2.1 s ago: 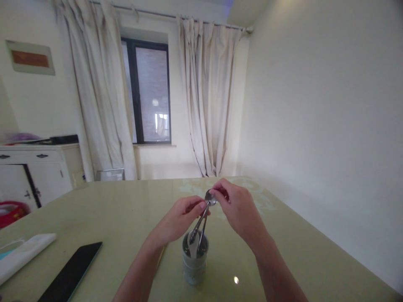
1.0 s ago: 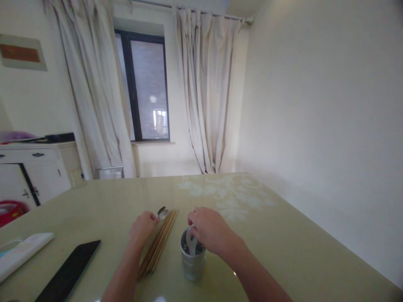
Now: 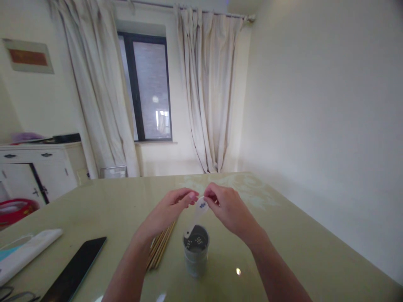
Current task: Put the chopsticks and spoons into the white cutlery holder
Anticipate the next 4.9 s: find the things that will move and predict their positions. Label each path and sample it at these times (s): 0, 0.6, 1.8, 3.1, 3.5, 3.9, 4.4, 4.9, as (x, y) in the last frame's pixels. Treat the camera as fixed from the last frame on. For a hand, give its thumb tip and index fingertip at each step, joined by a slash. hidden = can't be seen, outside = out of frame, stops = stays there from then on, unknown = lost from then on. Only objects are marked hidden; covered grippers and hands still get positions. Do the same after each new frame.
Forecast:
white soup spoon: (197, 214) (167, 215) (149, 227) (146, 231) stops
wooden chopstick: hidden hidden hidden (189, 215) (206, 218) (221, 194) (197, 213) (193, 220)
left hand: (195, 194)/(198, 198) (168, 211)/(167, 208) (144, 229)/(145, 227) (176, 230)/(177, 235) (180, 233)/(186, 229) (166, 232)/(168, 232) (166, 236)/(166, 238) (172, 229)/(176, 229)
right hand: (206, 200)/(205, 201) (218, 218)/(209, 208) (190, 266)/(196, 227) (219, 228)/(198, 224) (220, 222)/(202, 214) (223, 192)/(222, 188) (194, 202)/(195, 208) (195, 201)/(197, 217)

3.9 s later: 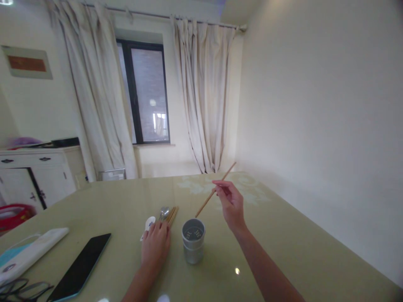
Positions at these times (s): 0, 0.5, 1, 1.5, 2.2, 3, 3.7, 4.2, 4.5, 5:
wooden chopstick: (215, 190) (195, 209) (191, 216) (191, 216) (191, 216) (191, 216) hidden hidden hidden hidden
wooden chopstick: hidden hidden (180, 215) (209, 187) (194, 215) (194, 215) hidden hidden hidden hidden
wooden chopstick: hidden hidden hidden hidden (177, 227) (188, 210) (200, 207) hidden hidden hidden
wooden chopstick: hidden hidden hidden hidden hidden hidden (176, 229) (186, 214) (207, 190) (204, 193)
left hand: (166, 229)/(168, 229) (166, 232)/(166, 234) (172, 225)/(176, 225) (167, 225)/(171, 225) (169, 234)/(171, 238) (177, 223)/(180, 225) (168, 234)/(167, 240) (179, 228)/(182, 228) (167, 228)/(170, 227) (161, 233)/(162, 234)
right hand: (217, 188)/(216, 185) (192, 198)/(192, 204) (193, 199)/(195, 212) (212, 178)/(212, 183) (196, 208)/(198, 215) (189, 201)/(190, 206) (199, 195)/(200, 205) (187, 209)/(190, 218) (209, 181)/(208, 188) (203, 181)/(202, 189)

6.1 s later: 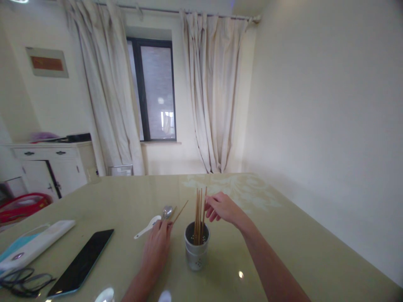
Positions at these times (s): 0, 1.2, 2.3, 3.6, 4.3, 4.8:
large metal spoon: (166, 216) (166, 216) (166, 216) (166, 216) (170, 222) (177, 225)
wooden chopstick: (176, 218) (196, 213) (208, 209) hidden hidden hidden
wooden chopstick: hidden (160, 235) (176, 227) (194, 209) (210, 207) (205, 217)
left hand: (169, 225)/(172, 225) (184, 229)/(190, 222) (169, 233)/(171, 236) (174, 224)/(180, 220) (165, 231)/(167, 231) (170, 232)/(171, 237)
right hand: (202, 198)/(206, 212) (197, 211)/(197, 218) (211, 189)/(212, 200) (206, 191)/(203, 198) (212, 190)/(213, 194) (208, 206)/(209, 213)

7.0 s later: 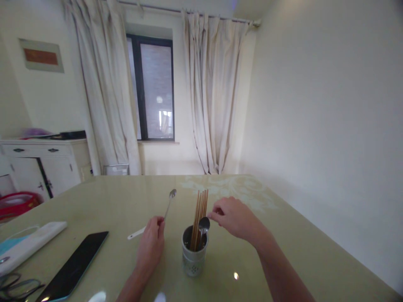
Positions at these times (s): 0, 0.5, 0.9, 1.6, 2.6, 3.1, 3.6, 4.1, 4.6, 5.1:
white cutlery holder: (195, 253) (195, 253) (195, 253) (195, 253) (195, 255) (195, 251) (203, 241) (240, 219) (254, 220) (254, 220)
large metal spoon: (203, 230) (203, 230) (203, 230) (203, 230) (204, 227) (205, 227) (208, 216) (246, 201) (261, 201) (261, 201)
slender metal spoon: (167, 211) (188, 217) (199, 222) (190, 223) (191, 224) (192, 224) (194, 216) (233, 199) (247, 197) (247, 197)
white soup spoon: (139, 232) (139, 232) (150, 224) (159, 217) (192, 231) (197, 239) (204, 229) (242, 210) (255, 208) (255, 208)
bunch of wooden chopsticks: (199, 221) (199, 221) (199, 221) (199, 221) (199, 228) (201, 210) (201, 204) (240, 191) (255, 190) (255, 190)
left hand: (162, 222)/(165, 223) (170, 226)/(174, 219) (150, 228)/(147, 225) (156, 218)/(156, 217) (194, 249)/(184, 216) (201, 266)/(198, 228) unknown
right hand: (209, 214)/(216, 223) (205, 192)/(201, 196) (204, 194)/(201, 200) (196, 200)/(193, 206) (191, 216)/(193, 218) (224, 220)/(220, 227) (197, 248)/(203, 225) (235, 219)/(242, 214) (245, 213)/(261, 204) (190, 258)/(193, 232)

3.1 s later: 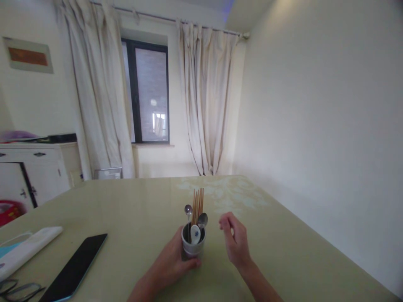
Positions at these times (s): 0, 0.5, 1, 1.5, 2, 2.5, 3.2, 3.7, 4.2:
white cutlery holder: (193, 247) (200, 238) (234, 216) (245, 215) (245, 215) (245, 215) (245, 215) (242, 214) (220, 221)
large metal spoon: (202, 224) (205, 214) (239, 199) (252, 198) (252, 198) (252, 198) (252, 198) (250, 198) (225, 200)
slender metal spoon: (190, 222) (192, 215) (227, 198) (239, 195) (239, 195) (239, 195) (239, 195) (238, 195) (213, 200)
white soup spoon: (195, 235) (201, 226) (235, 208) (246, 205) (246, 205) (246, 205) (246, 205) (244, 204) (222, 211)
bunch of wooden chopsticks: (198, 209) (198, 203) (233, 190) (246, 188) (246, 188) (246, 188) (246, 188) (244, 188) (218, 191)
right hand: (219, 216)/(216, 223) (194, 245)/(200, 223) (229, 217)/(235, 211) (238, 210)/(252, 201) (188, 255)/(190, 231) (179, 257)/(179, 234) (190, 239)/(189, 225) (238, 206)/(254, 203) (214, 219)/(221, 209)

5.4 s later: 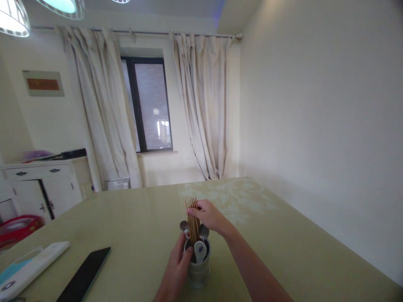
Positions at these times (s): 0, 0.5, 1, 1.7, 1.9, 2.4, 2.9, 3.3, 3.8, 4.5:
slender metal spoon: (185, 232) (185, 232) (185, 232) (185, 232) (185, 232) (185, 232) (185, 232) (185, 232) (189, 234) (198, 218)
bunch of wooden chopsticks: (193, 223) (195, 222) (192, 223) (212, 199) (217, 200) (208, 201) (163, 203) (169, 230) (176, 232) (173, 245)
left hand: (191, 246)/(191, 231) (193, 245)/(192, 230) (193, 246)/(191, 235) (184, 234)/(158, 211) (211, 230)/(203, 196) (211, 215)/(212, 227) (177, 194)/(178, 195) (179, 229)/(176, 230) (174, 234)/(173, 232) (177, 237)/(176, 226)
right hand: (186, 209)/(191, 217) (187, 210)/(188, 218) (183, 213)/(185, 219) (221, 177)/(214, 183) (217, 185)/(208, 194) (224, 179)/(219, 166) (202, 192)/(198, 182) (184, 235)/(177, 227) (189, 227)/(184, 229) (205, 193)/(202, 196)

